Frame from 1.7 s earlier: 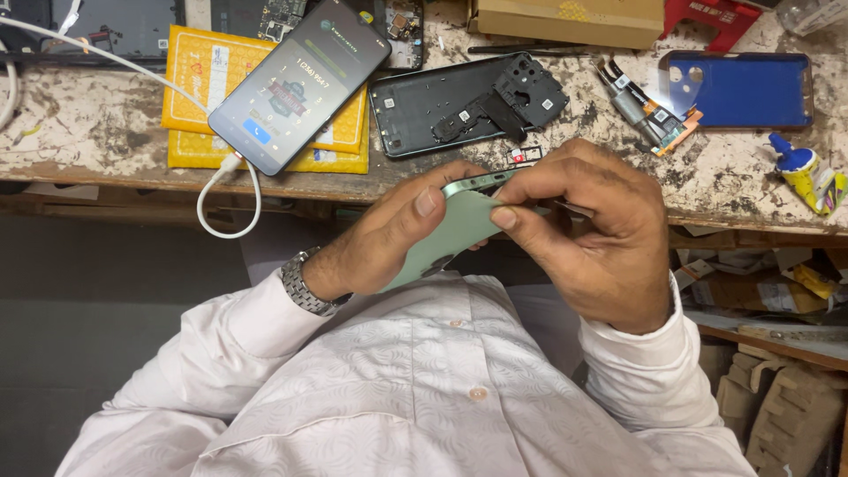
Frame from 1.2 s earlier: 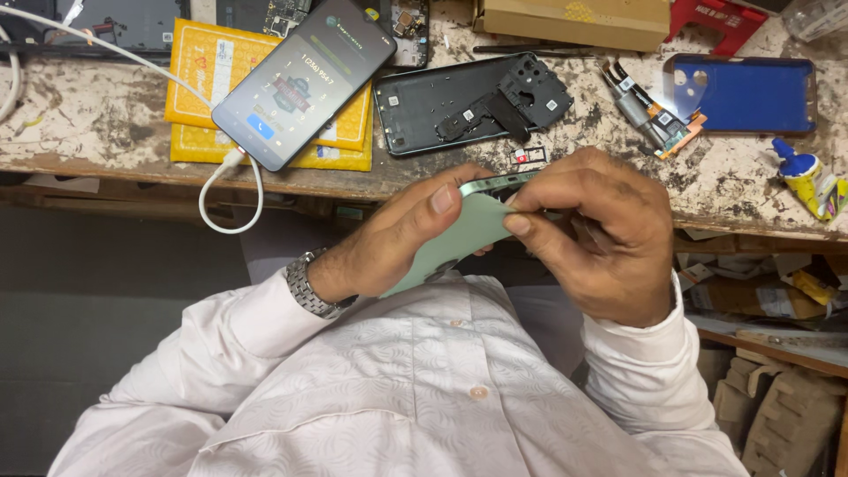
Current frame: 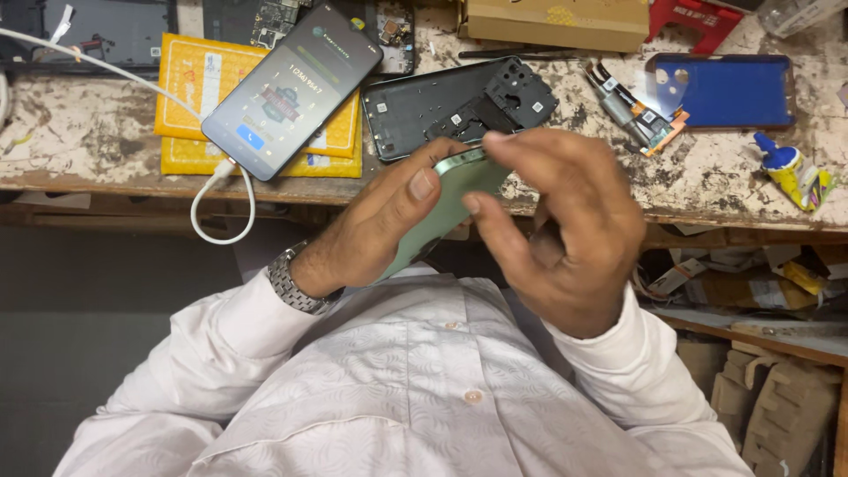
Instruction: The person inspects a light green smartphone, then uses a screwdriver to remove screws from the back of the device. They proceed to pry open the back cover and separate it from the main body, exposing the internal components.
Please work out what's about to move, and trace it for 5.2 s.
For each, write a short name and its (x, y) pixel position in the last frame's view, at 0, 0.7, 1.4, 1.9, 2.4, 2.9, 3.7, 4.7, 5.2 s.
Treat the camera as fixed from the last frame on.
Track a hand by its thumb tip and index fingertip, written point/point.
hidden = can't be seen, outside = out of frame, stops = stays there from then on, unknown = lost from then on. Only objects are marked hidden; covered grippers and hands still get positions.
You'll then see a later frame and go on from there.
light green smartphone body: (450, 179) (475, 195) (479, 195) (485, 190) (483, 201) (484, 204) (480, 196) (477, 214) (456, 211)
light green back cover: (437, 219) (464, 220) (463, 226) (464, 227) (473, 227) (464, 238) (456, 235) (442, 250) (397, 272)
flat metal pry tool: hidden (535, 208) (535, 211) hidden hidden hidden hidden (479, 233) (458, 260)
left hand: (430, 172)/(481, 168) (453, 199)/(490, 181) (463, 199)/(492, 185) (465, 194)/(494, 196) (466, 202)/(492, 196) (467, 204)/(495, 210) (458, 191)/(479, 208) (464, 206)/(475, 233) (442, 166)/(470, 231)
right hand: (484, 200)/(508, 153) (492, 210)/(509, 199) (490, 210)/(505, 200) (485, 202)/(510, 192) (493, 216)/(507, 207) (495, 225)/(509, 215) (485, 231)/(505, 194) (480, 235)/(486, 226) (481, 265)/(487, 252)

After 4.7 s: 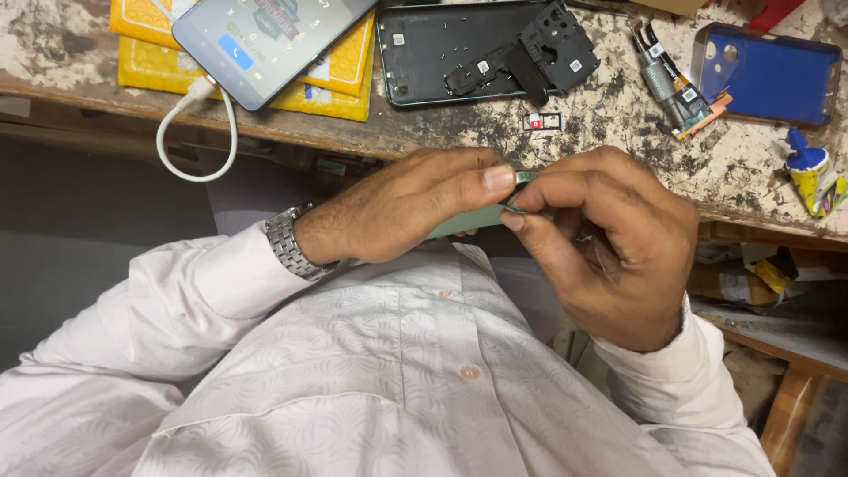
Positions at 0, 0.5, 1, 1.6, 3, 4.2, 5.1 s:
light green smartphone body: (510, 186) (483, 179) (487, 181) (656, 58) (578, 61) (638, 68) (635, 89)
light green back cover: (466, 221) (413, 241) (458, 230) (619, 118) (562, 129) (554, 152) (547, 180)
flat metal pry tool: (514, 208) (488, 237) (542, 198) hidden hidden hidden hidden
left hand: (505, 175)/(499, 206) (478, 124)/(491, 203) (487, 138)/(500, 201) (561, 85)/(590, 45) (571, 122)/(566, 75) (569, 52)/(678, 50) (582, 96)/(671, 65)
right hand: (513, 210)/(525, 201) (513, 245)/(524, 231) (517, 238)/(538, 181) (689, 172)/(715, 156) (616, 142)/(635, 128) (606, 148)/(625, 154) (589, 173)/(610, 163)

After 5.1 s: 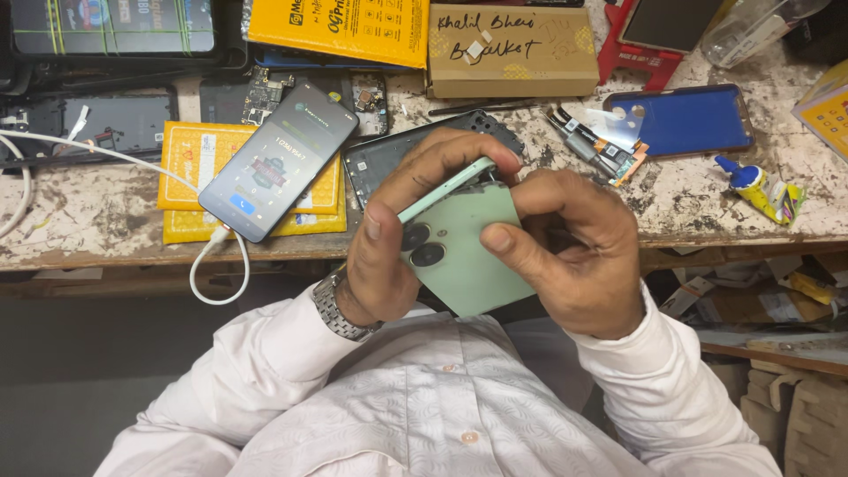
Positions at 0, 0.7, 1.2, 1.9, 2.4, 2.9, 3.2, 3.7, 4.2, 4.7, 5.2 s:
light green smartphone body: (450, 189) (450, 186) (449, 179) (450, 185) (462, 204) (379, 176) (423, 217) (357, 211) (380, 233) (400, 245) (405, 231)
light green back cover: (466, 249) (468, 258) (468, 259) (477, 267) (490, 314) (567, 193) (548, 191) (586, 205) stops
flat metal pry tool: hidden hidden hidden hidden hidden (583, 230) (576, 205) (621, 192) (669, 179) (696, 197) (696, 197)
left hand: (372, 218)/(501, 157) (357, 217)/(508, 152) (352, 212)/(506, 145) (335, 213)/(516, 156) (398, 232)/(500, 142) (255, 161)/(392, 97) (287, 139)/(438, 128) (195, 152)/(361, 135) (244, 152)/(391, 129) (266, 154)/(417, 127) (302, 194)/(431, 177)
right hand: (487, 238)/(502, 226) (473, 239)/(477, 220) (468, 240)/(465, 223) (480, 257)/(473, 233) (504, 318)/(481, 275) (593, 227)/(586, 194) (526, 224)/(561, 191) (639, 155)/(647, 137) (673, 181)/(677, 172) (471, 284)/(455, 263) (567, 222)/(565, 213)

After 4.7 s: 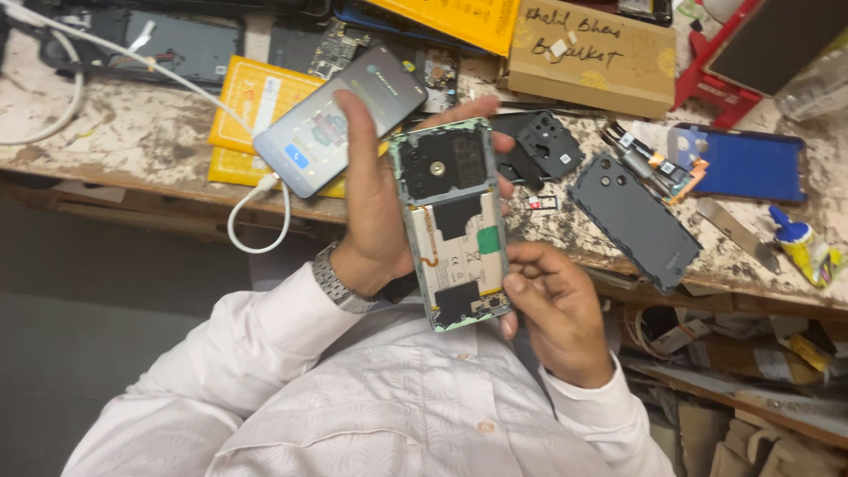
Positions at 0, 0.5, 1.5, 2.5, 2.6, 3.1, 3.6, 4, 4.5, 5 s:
light green smartphone body: (453, 223) (459, 209) (449, 195) (566, 220) (568, 218) (573, 220) (571, 222) (582, 222) (575, 219) (577, 214)
silver precision screwdriver: (639, 166) (639, 166) (712, 185) (731, 261) (728, 265) (695, 260) (693, 242) (731, 225) (713, 219) (720, 214)
left hand: (337, 101)/(495, 102) (365, 150)/(494, 158) (349, 136)/(479, 139) (519, 146)/(609, 164) (524, 141)/(616, 167) (530, 148)/(621, 178) (531, 151)/(622, 178) (546, 150)/(624, 178) (546, 144)/(620, 172) (548, 138)/(625, 169)
right hand: (510, 275)/(495, 250) (622, 230)/(621, 220) (711, 189)/(716, 173) (735, 265)/(751, 261) (731, 270)/(747, 265) (693, 262)/(712, 258) (691, 240)/(708, 237) (702, 235)/(748, 198) (716, 217)/(741, 179) (704, 220)/(736, 193)

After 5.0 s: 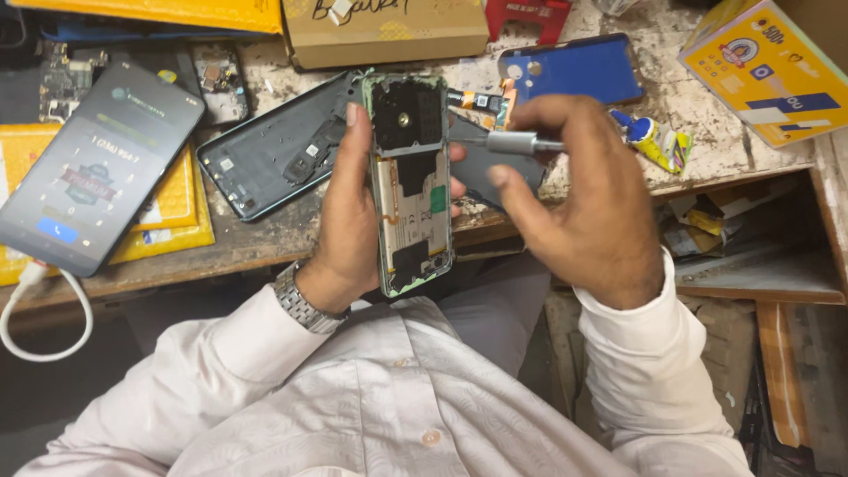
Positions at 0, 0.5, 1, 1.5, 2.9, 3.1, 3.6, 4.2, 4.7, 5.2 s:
light green smartphone body: (409, 182) (423, 173) (571, 118) (556, 117) (435, 163) (433, 164) (431, 168) (425, 168) (428, 167) (430, 173)
silver precision screwdriver: (517, 143) (583, 124) (633, 90) (675, 93) (518, 150) (509, 146) (510, 149) (502, 143) (468, 151) (476, 148)
left hand: (344, 113)/(442, 122) (362, 87)/(463, 100) (545, 9)/(608, 74) (531, 11)/(600, 69) (384, 85)/(475, 111) (380, 89)/(470, 111) (374, 91)/(462, 112) (371, 90)/(462, 113) (372, 91)/(459, 106) (378, 100)/(459, 115)
right hand: (511, 152)/(526, 118) (578, 127)/(586, 119) (620, 97)/(629, 85) (664, 89)/(676, 81) (506, 160)/(534, 104) (501, 155)/(527, 110) (506, 153)/(519, 132) (497, 149)/(514, 149) (464, 157)/(480, 152) (456, 166)/(477, 111)

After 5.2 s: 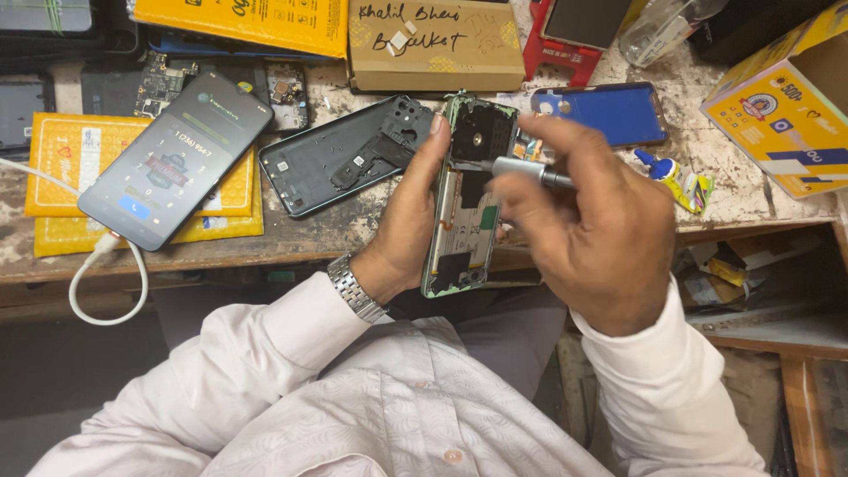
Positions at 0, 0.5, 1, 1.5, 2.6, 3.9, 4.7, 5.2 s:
silver precision screwdriver: (522, 170) (510, 168) (527, 161) (532, 146) (527, 138) (535, 148) (523, 120) (538, 126)
right hand: (501, 185)/(526, 137) (501, 173)/(532, 127) (530, 172)/(545, 157) (536, 161)/(558, 154) (526, 155)/(548, 106) (544, 157)/(552, 147) (529, 123)/(543, 107) (525, 143)/(547, 83)

